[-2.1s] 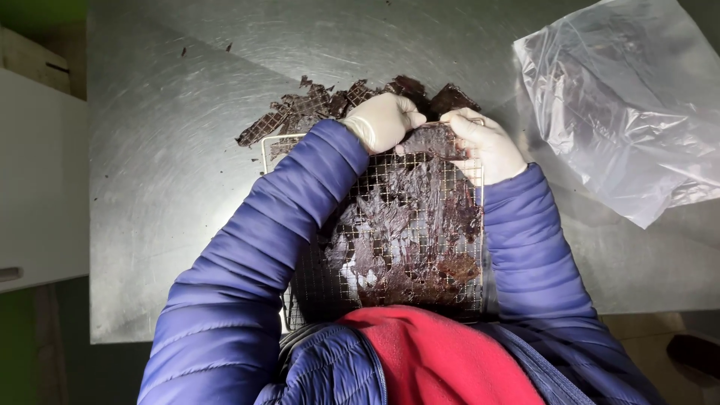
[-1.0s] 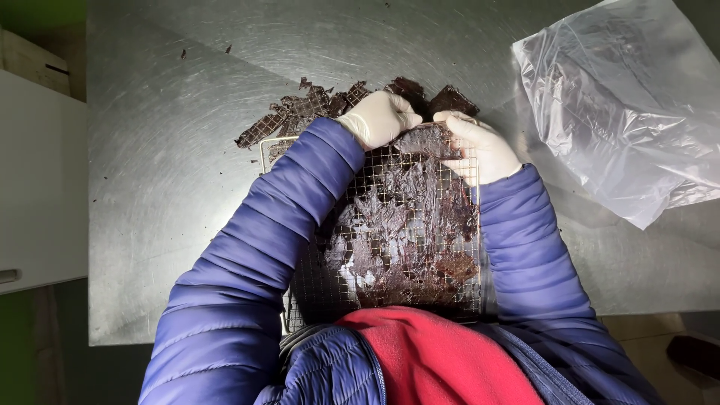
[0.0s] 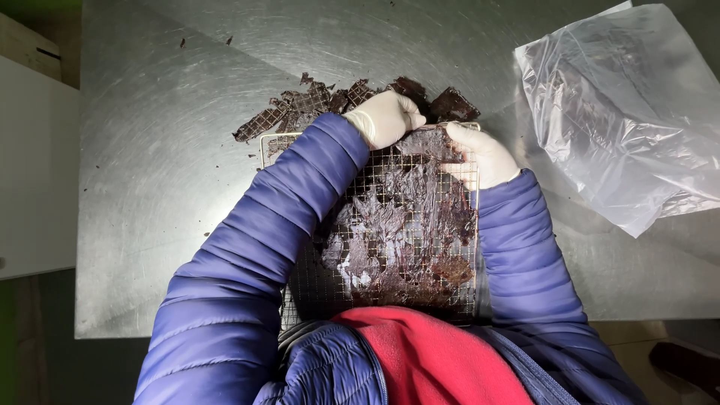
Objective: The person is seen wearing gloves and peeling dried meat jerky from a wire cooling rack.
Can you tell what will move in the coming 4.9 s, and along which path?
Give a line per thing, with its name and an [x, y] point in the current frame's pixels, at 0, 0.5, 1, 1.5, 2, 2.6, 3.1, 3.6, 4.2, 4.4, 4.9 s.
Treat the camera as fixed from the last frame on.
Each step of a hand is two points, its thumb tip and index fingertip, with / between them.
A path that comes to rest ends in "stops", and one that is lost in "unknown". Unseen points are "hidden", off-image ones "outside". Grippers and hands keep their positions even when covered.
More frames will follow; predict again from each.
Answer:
oval jerky slice: [428, 143] [426, 143] [426, 142] [421, 143] [427, 140] [423, 153] [494, 92] hidden hidden hidden hidden
dark reddish jerky strip: [454, 207] [454, 208] [455, 208] [452, 208] [454, 204] [458, 203] [453, 197] [454, 187] [454, 194] stops
left hand: [424, 122]/[418, 126] [422, 123]/[407, 130] [423, 123]/[409, 130] [415, 119]/[406, 131] [406, 121]/[385, 141] [408, 119]/[396, 138] [405, 119]/[391, 142] [408, 121]/[387, 143] [440, 126]/[432, 133] [440, 123]/[434, 127] [436, 126]/[429, 129]
right hand: [454, 126]/[443, 132] [454, 130]/[441, 134] [463, 118]/[436, 131] [465, 113]/[441, 125] [458, 113]/[433, 113] [430, 152]/[434, 136] [514, 95]/[508, 85] [485, 110]/[476, 93] [457, 139]/[448, 133] stops

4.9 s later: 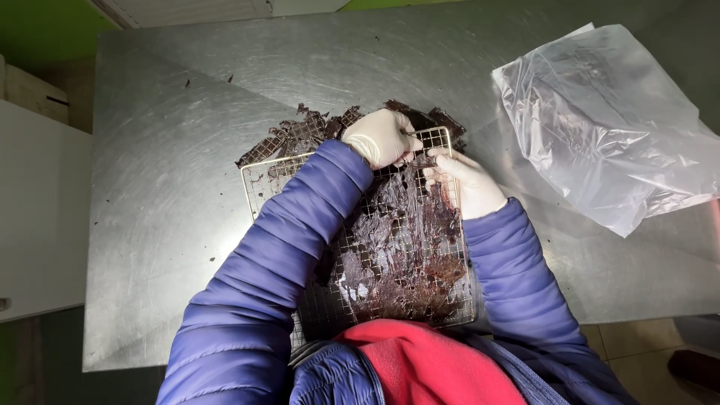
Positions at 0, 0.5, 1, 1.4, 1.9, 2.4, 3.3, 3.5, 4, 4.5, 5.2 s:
left hand: [418, 145]/[411, 148] [419, 145]/[409, 151] [415, 147]/[406, 151] [414, 149]/[410, 150] [418, 179]/[393, 129] [415, 188]/[389, 126] [413, 190]/[387, 127] stops
right hand: [438, 157]/[429, 151] [436, 157]/[435, 155] [435, 157]/[432, 140] [424, 170]/[423, 159] [456, 141]/[462, 126] [438, 176]/[432, 166] [428, 180]/[415, 180] [428, 177]/[414, 178] [435, 192]/[423, 192] [445, 178]/[435, 182] [443, 177]/[430, 184]

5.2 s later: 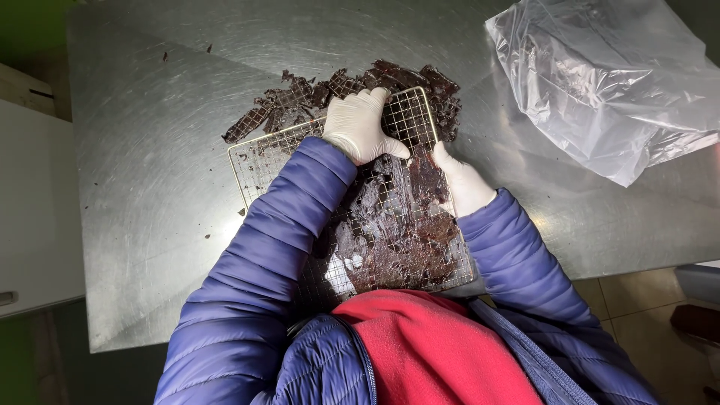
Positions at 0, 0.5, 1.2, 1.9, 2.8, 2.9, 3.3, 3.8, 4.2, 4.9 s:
right hand: [441, 144]/[430, 154] [441, 153]/[423, 174] [444, 148]/[434, 182] [443, 152]/[440, 191] [450, 147]/[432, 157] [454, 146]/[436, 163] [442, 164]/[434, 163] [445, 161]/[439, 158] stops

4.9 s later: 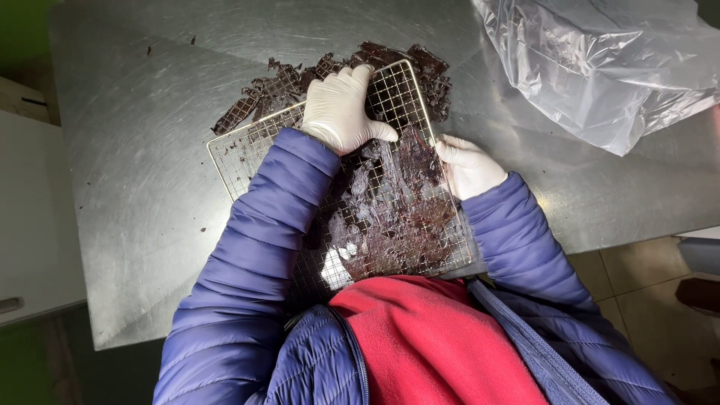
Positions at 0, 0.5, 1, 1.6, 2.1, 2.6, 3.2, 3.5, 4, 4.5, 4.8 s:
dark reddish jerky strip: [419, 159] [417, 160] [418, 163] [466, 72] hidden hidden hidden hidden hidden hidden hidden
small jerky scrap: hidden hidden hidden [432, 176] [433, 174] [434, 177] [434, 178] [434, 179] [436, 179] [433, 178] [453, 149]
left hand: [395, 146]/[365, 70] [396, 145]/[360, 78] [397, 147]/[361, 85] [397, 145]/[361, 75] [397, 144]/[360, 77] [398, 146]/[361, 82] stops
right hand: [438, 142]/[432, 142] [442, 145]/[436, 109] [429, 149]/[423, 137] [486, 55]/[474, 53] [459, 106]/[452, 94] [444, 167]/[436, 167] [445, 166]/[434, 169] [444, 168]/[437, 171] [442, 171]/[432, 170] [435, 188]/[436, 170] [456, 149]/[454, 148]

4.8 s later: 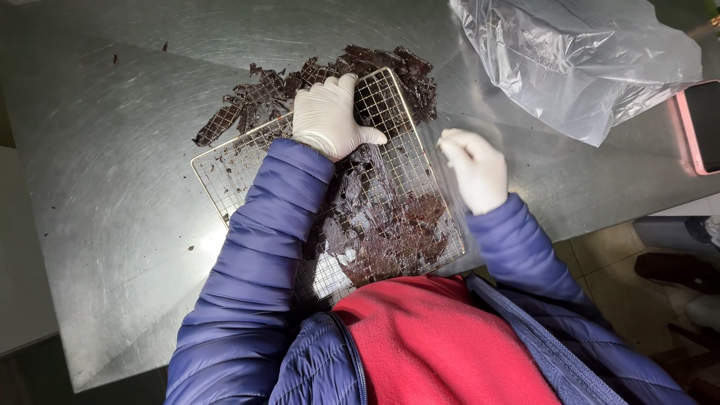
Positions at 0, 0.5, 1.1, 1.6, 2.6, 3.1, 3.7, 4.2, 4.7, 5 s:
wire cooling rack: [335, 201] [337, 199] [335, 197] [312, 179] [353, 185] [347, 193] [347, 197] [345, 196] [342, 204] [341, 205]
small jerky scrap: [440, 146] [450, 116] [450, 116] [450, 116] hidden hidden hidden hidden hidden hidden
left hand: [387, 147]/[347, 84] [388, 144]/[348, 80] [386, 123]/[346, 77] [272, 32]/[255, 36] [277, 87]/[238, 55] [345, 86]/[335, 98] [373, 95]/[370, 97] [372, 93]/[365, 93] [365, 89]/[349, 96] [366, 95]/[351, 98]
right hand: [442, 147]/[440, 146] [433, 166]/[427, 156] [433, 161]/[421, 154] [450, 127]/[432, 120] [446, 89]/[434, 88] [438, 95]/[424, 95] [445, 97]/[436, 99] [440, 99]/[422, 98] [423, 100]/[405, 99] [422, 102]/[406, 104]

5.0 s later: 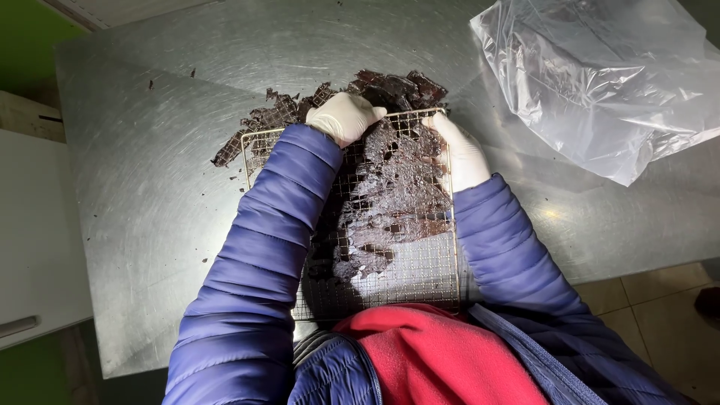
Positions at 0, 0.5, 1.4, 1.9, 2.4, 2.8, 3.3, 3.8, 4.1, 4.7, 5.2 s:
left hand: [386, 111]/[372, 113] [385, 109]/[383, 109] [391, 117]/[381, 115] [389, 119]/[378, 114] [391, 120]/[378, 116] [390, 121]/[379, 119] [389, 120]/[379, 115] [388, 124]/[379, 119] [387, 122]/[377, 116] [379, 121]/[370, 116] [375, 121]/[365, 114]
right hand: [440, 120]/[425, 120] [440, 117]/[425, 124] [435, 119]/[415, 129] [429, 123]/[415, 129] [431, 126]/[416, 129] [433, 127]/[417, 133] [433, 128]/[421, 126] [431, 126]/[414, 134] [435, 123]/[415, 129] [431, 123]/[415, 135] [429, 131]/[417, 140]

